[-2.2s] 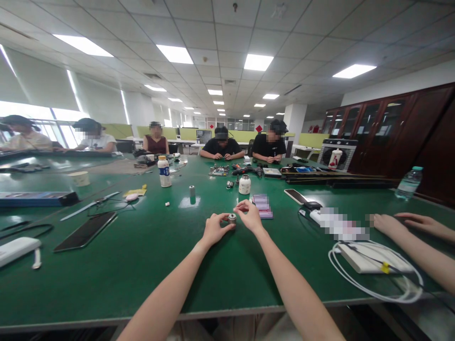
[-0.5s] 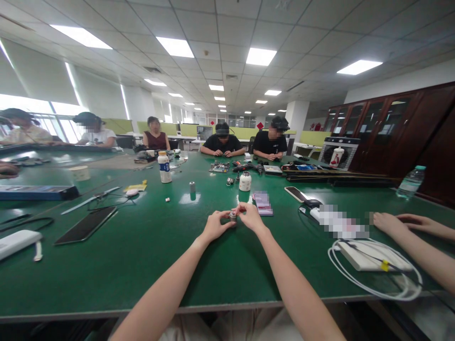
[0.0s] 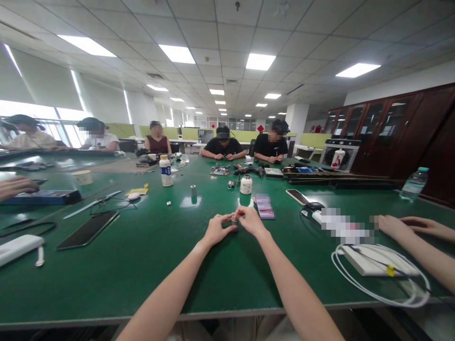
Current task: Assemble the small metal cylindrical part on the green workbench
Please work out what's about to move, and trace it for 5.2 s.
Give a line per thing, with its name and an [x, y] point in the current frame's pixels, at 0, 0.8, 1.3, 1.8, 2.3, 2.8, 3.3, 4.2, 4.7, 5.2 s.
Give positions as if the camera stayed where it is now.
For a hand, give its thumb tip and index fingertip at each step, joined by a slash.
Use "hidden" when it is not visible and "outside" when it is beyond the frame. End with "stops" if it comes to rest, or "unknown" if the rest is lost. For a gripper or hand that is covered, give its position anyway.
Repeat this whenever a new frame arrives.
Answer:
left hand: [236, 228]/[236, 217] [229, 221]/[227, 213] [230, 223]/[229, 214] [235, 227]/[234, 216] [234, 225]/[233, 214] [232, 213]/[232, 212] [216, 204]/[216, 204] [228, 209]/[231, 210] [228, 209]/[231, 208] [230, 211]/[232, 204]
right hand: [236, 217]/[235, 219] [244, 222]/[248, 219] [242, 218]/[246, 216] [234, 216]/[235, 216] [232, 218]/[236, 210] [228, 224]/[230, 216] stops

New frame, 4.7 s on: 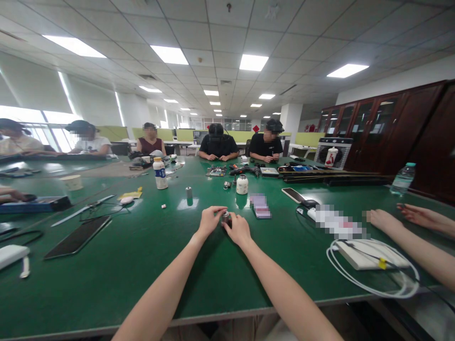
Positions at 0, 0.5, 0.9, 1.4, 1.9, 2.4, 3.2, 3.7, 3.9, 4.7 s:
left hand: [224, 210]/[227, 209] [226, 212]/[228, 205] [233, 214]/[233, 214] [227, 208]/[228, 209] [218, 204]/[222, 206] [226, 211]/[227, 211] [203, 217]/[203, 218] [201, 221]/[200, 221] [211, 209]/[211, 211] [223, 211]/[226, 207]
right hand: [224, 223]/[228, 216] [224, 223]/[228, 218] [225, 225]/[229, 217] [225, 222]/[229, 211] [225, 220]/[226, 209] [227, 218]/[227, 217] [234, 214]/[226, 220] [232, 219]/[225, 208] [230, 220]/[225, 214] [230, 225]/[230, 211]

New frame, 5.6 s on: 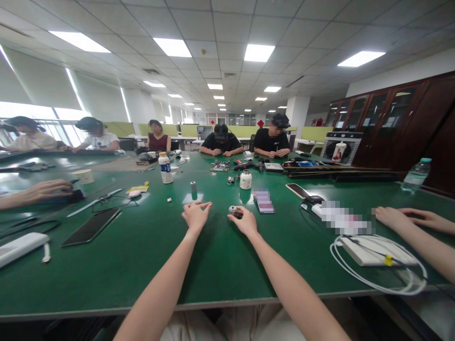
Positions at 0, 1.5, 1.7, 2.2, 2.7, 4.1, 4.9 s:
left hand: [211, 205]/[210, 205] [232, 217]/[231, 210] [232, 217]/[232, 210] [233, 219]/[229, 206] [234, 220]/[231, 211] [231, 210]/[232, 208] [214, 202]/[215, 202]
right hand: [228, 217]/[232, 210] [231, 209]/[229, 203] [231, 206]/[231, 202] [253, 224]/[260, 218] [245, 207]/[254, 208] [228, 220]/[230, 209] [228, 214]/[233, 211]

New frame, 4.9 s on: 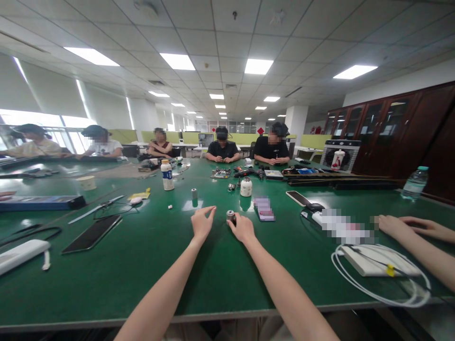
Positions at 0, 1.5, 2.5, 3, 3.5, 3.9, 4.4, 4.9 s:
left hand: [215, 209]/[216, 209] [229, 214]/[231, 210] [212, 212]/[212, 212] [230, 214]/[232, 213] [230, 225]/[231, 215] [234, 225]/[232, 214] [230, 223]/[227, 212] [234, 228]/[231, 219]
right hand: [229, 221]/[234, 218] [229, 225]/[234, 221] [230, 223]/[236, 221] [228, 225]/[233, 222] [230, 216]/[229, 210] [238, 210]/[241, 208] [251, 228]/[253, 222] [240, 211]/[241, 211]

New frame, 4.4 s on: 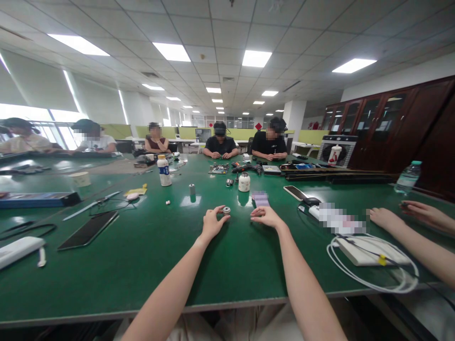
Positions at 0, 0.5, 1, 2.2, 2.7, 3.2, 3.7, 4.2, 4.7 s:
left hand: [228, 217]/[225, 207] [232, 222]/[229, 214] [233, 223]/[231, 215] [230, 218]/[227, 211] [228, 218]/[225, 211] [233, 222]/[231, 214] stops
right hand: [249, 223]/[251, 217] [238, 206]/[240, 206] [232, 211]/[228, 210] [240, 211]/[246, 208] [251, 227]/[257, 219] [235, 210]/[237, 212] [237, 212]/[236, 214] [234, 211]/[233, 214] [233, 210]/[231, 212]

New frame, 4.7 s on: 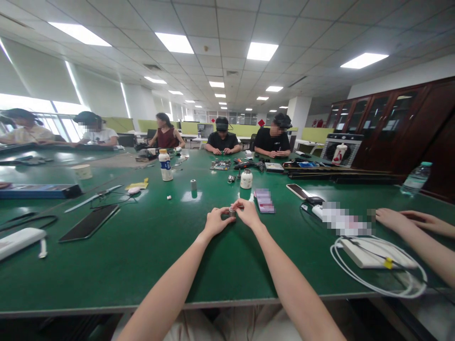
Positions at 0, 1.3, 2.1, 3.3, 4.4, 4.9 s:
left hand: [234, 218]/[232, 210] [200, 207]/[197, 209] [230, 204]/[228, 198] [220, 200]/[221, 199] [231, 213]/[229, 201] [234, 218]/[233, 208]
right hand: [235, 207]/[233, 209] [226, 215]/[230, 210] [229, 214]/[231, 211] [228, 214]/[231, 212] [235, 211]/[232, 200] [233, 207]/[234, 205]

